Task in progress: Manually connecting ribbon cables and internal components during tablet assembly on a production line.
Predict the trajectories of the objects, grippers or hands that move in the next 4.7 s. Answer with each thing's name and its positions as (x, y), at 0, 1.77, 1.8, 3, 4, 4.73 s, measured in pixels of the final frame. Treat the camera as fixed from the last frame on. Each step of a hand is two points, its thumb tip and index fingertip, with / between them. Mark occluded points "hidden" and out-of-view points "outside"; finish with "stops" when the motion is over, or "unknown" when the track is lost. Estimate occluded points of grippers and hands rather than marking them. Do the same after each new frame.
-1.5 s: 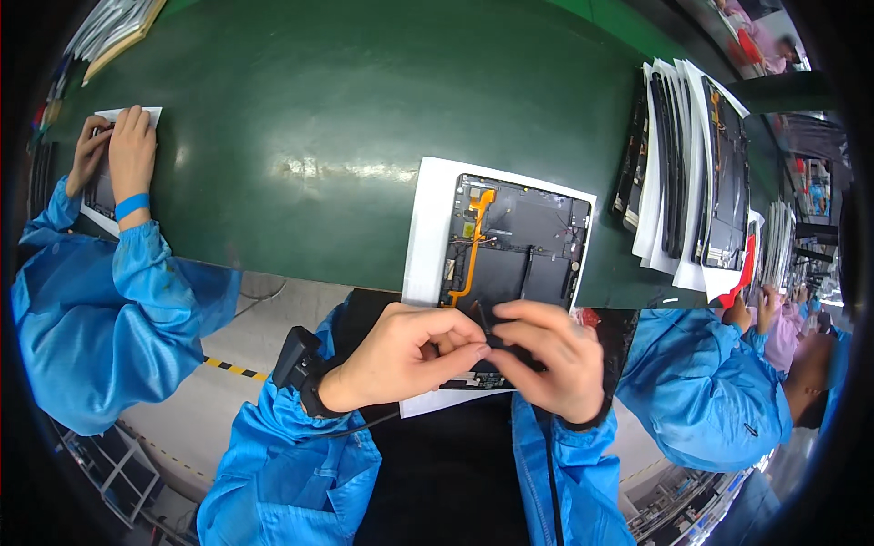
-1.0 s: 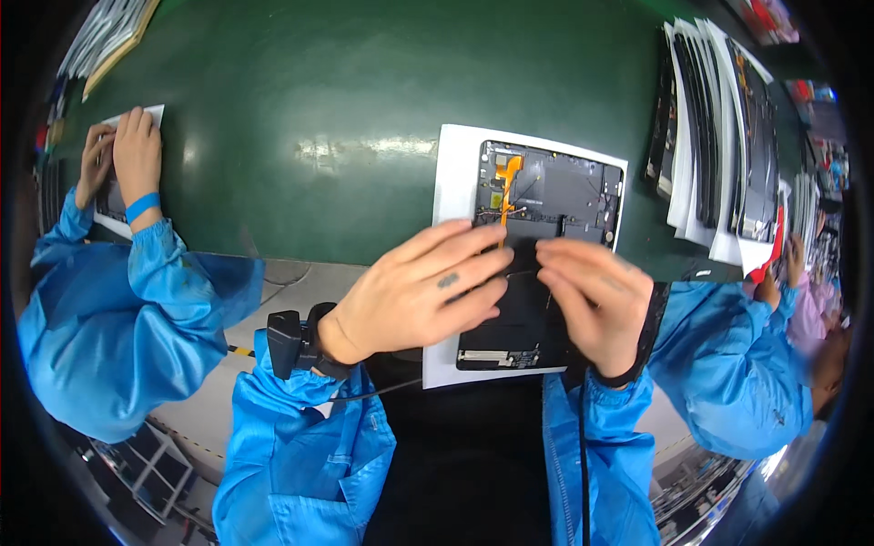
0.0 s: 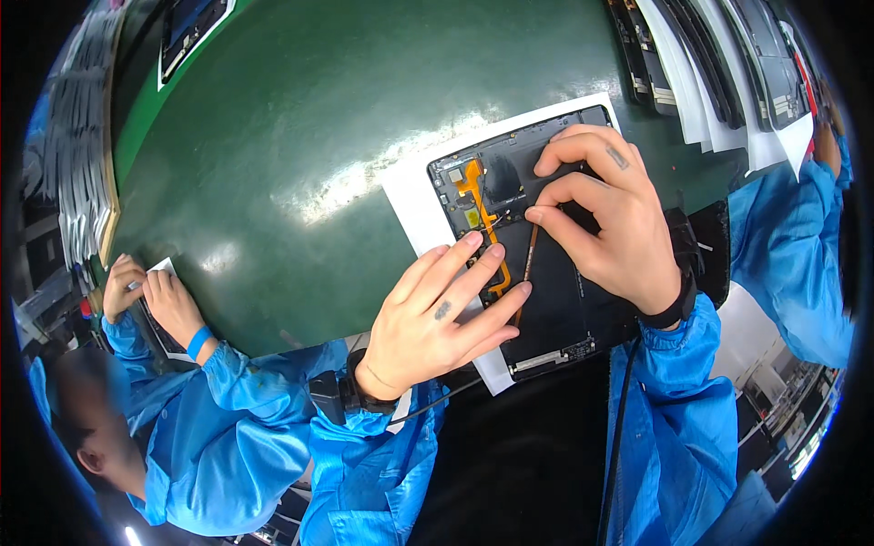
thin copper ribbon cable: (530, 259) (526, 250) (526, 250) (527, 237) (521, 281) (521, 281)
black ribbon cable: (579, 284) (579, 284) (579, 284) (579, 284) (579, 284) (587, 322)
left hand: (509, 332)/(521, 295) (510, 300)/(529, 248) (509, 302)/(528, 250) (518, 286)/(534, 226) (516, 372)/(537, 345) (573, 344)/(580, 318)
right hand: (543, 212)/(556, 206) (542, 208)/(551, 198) (541, 209)/(551, 200) (554, 193)/(549, 183) (569, 205)/(568, 188) (583, 345)/(590, 322)

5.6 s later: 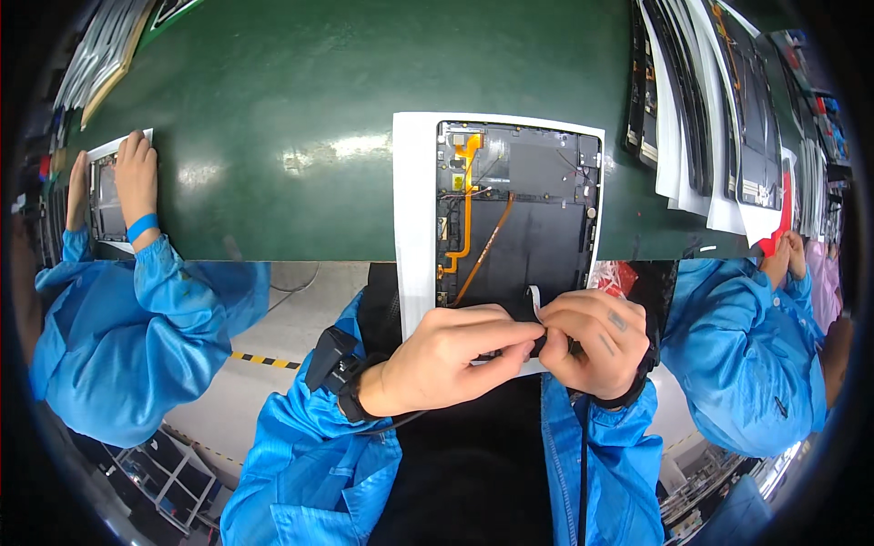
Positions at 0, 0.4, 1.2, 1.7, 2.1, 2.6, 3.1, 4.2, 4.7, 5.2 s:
black tablet chassis on white sheet: (513, 235) (513, 235) (513, 235) (513, 235) (513, 235) (510, 237) (478, 208) stops
black ribbon cable: (535, 303) (537, 296) (534, 372) (528, 383) (531, 385) (539, 382) (511, 259) (498, 243) stops
white adhesive backing strip: (535, 300) (537, 294) (585, 307) (640, 307) hidden hidden hidden hidden hidden hidden
left hand: (519, 348)/(532, 328) (521, 340)/(539, 320) (483, 414)/(514, 398) (481, 421)/(509, 413) (438, 353)/(446, 334) (456, 326)/(453, 287) (423, 297)/(415, 256) (460, 351)/(486, 316) stops
right hand: (552, 323)/(552, 315) (555, 322)/(554, 312) (629, 280)/(633, 276) (671, 307)/(681, 296) (525, 383)/(523, 367) (535, 380)/(529, 371) (545, 197)/(552, 179) (520, 173)/(526, 166) (516, 170)/(523, 162) (515, 168)/(522, 160)

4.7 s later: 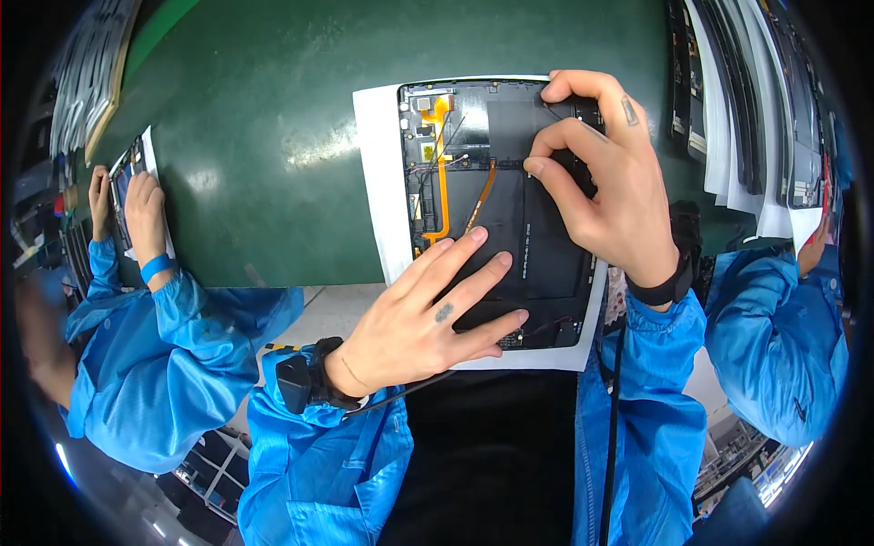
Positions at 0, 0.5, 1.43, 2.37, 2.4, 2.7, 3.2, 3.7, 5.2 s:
black tablet chassis on white sheet: (500, 216) (500, 215) (505, 212) (505, 215) (506, 217) (501, 216) (505, 216) (440, 171) (131, 215)
black tablet chassis on white sheet: (798, 102) (798, 102) (798, 102) (798, 102) (798, 102) (798, 102) (798, 102) (798, 102) (570, 205)
left hand: (491, 356)/(520, 320) (491, 355)/(518, 319) (499, 338)/(518, 294) (506, 259)/(533, 205) (505, 256)/(533, 203) (503, 232)/(526, 178) (369, 305)/(378, 277) (377, 224)/(380, 210) (517, 276)/(515, 211)
right hand: (545, 164)/(553, 156) (544, 162)/(552, 154) (546, 162)/(555, 157) (543, 165)/(548, 143) (543, 163)/(546, 135) (558, 137)/(542, 90) (624, 200)/(626, 173) (639, 196)/(637, 176) (565, 393)/(579, 381)

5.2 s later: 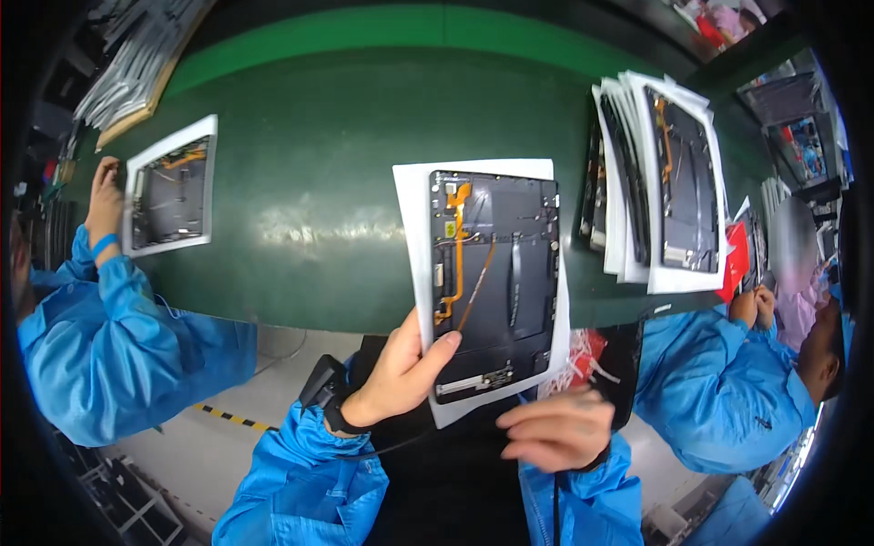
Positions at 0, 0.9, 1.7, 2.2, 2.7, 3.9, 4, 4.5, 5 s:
black tablet chassis on white sheet: (494, 281) (471, 317) stops
thin copper ribbon cable: (477, 284) (465, 354) (458, 355) (447, 365) (448, 363) (463, 334) stops
thin adhesive backing strip: hidden hidden (461, 356) (505, 339) hidden hidden hidden hidden hidden
left hand: (455, 339)/(456, 292) (454, 368)/(476, 363) (455, 388)/(463, 373) (431, 397)/(436, 387) (439, 388)/(444, 386) (426, 379)/(449, 355) (426, 379)/(451, 357) (424, 384)/(450, 358) (436, 379)/(456, 346)
right hand: (498, 429)/(507, 411) (475, 367)/(479, 360) (478, 374)/(472, 364) (529, 341)/(529, 338) (628, 337)/(629, 330) (486, 299)/(489, 295) stops

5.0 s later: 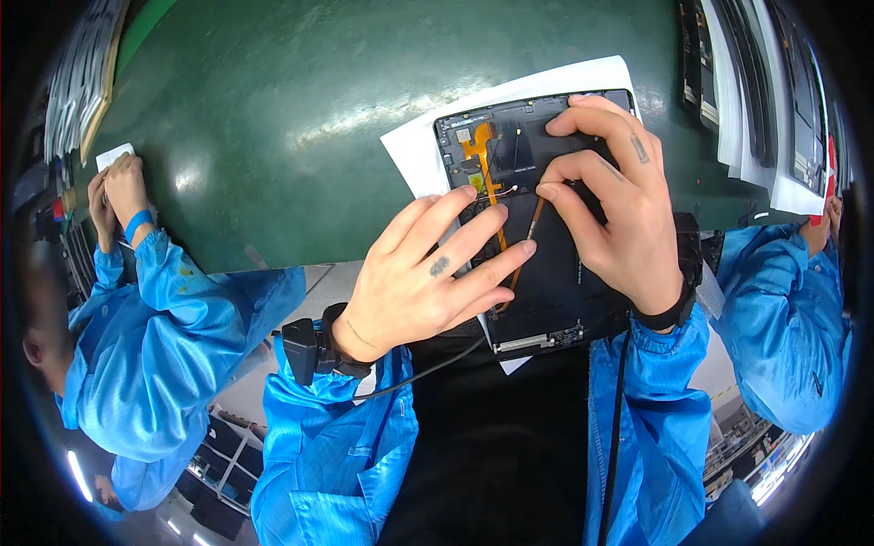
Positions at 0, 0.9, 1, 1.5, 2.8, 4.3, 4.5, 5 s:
black tablet chassis on white sheet: (539, 218) (544, 220) (542, 220) (545, 203) (531, 149) stops
thin copper ribbon cable: (530, 238) (524, 237) (522, 235) (505, 127) stops
black ribbon cable: (579, 266) (579, 266) (579, 266) (592, 260) (537, 299) (549, 351) (550, 332) (574, 230)
left hand: (499, 295)/(523, 253) (515, 259)/(538, 191) (506, 271)/(511, 211) (483, 286)/(483, 275) (513, 365)/(526, 351) (518, 414)/(537, 404) (539, 409)/(554, 396) (517, 250)/(533, 204)
right hand: (559, 190)/(565, 180) (589, 180)/(588, 151) (578, 178)/(579, 152) (625, 229)/(647, 227) (534, 361)/(539, 356) (657, 314)/(673, 306) (568, 386)/(556, 386) (611, 197)/(618, 166)

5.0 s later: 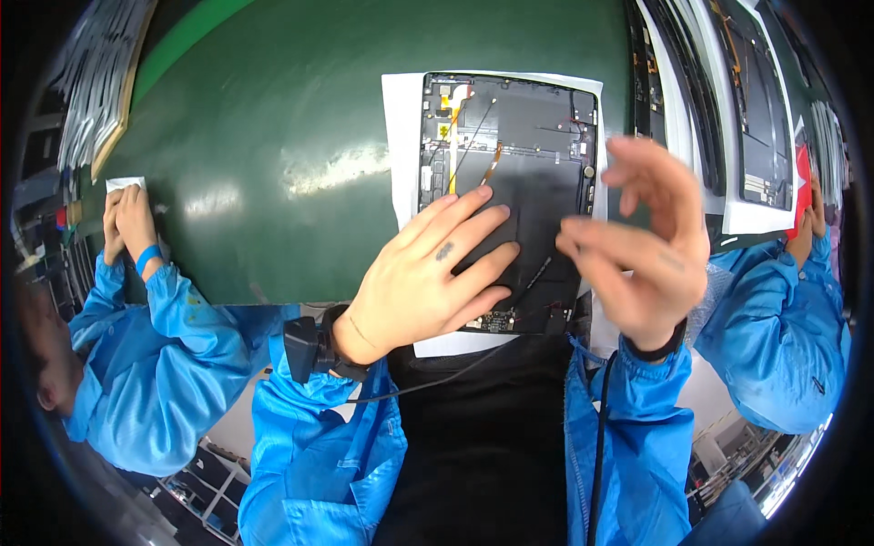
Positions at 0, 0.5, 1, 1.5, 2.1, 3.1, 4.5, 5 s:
black tablet chassis on white sheet: (508, 205) (507, 192) (508, 186) (504, 185) (503, 187) (507, 200) (507, 204) (486, 165)
black ribbon cable: (539, 273) (523, 190) (530, 176) (528, 167) (534, 162) (585, 218) (606, 289) (606, 289)
left hand: (497, 292)/(508, 252) (488, 297)/(493, 282) (487, 300)/(522, 287) (481, 310)/(518, 284) (473, 317)/(518, 284) (482, 308)/(509, 285) (396, 302)/(401, 292) (393, 238)/(418, 257)
right hand: (569, 244)/(569, 220) (551, 164)/(555, 151) (554, 154)/(561, 143) (546, 155)/(553, 143) (543, 156)/(551, 145) (537, 143)/(531, 94) (523, 245)/(530, 193) (590, 246)/(602, 215)

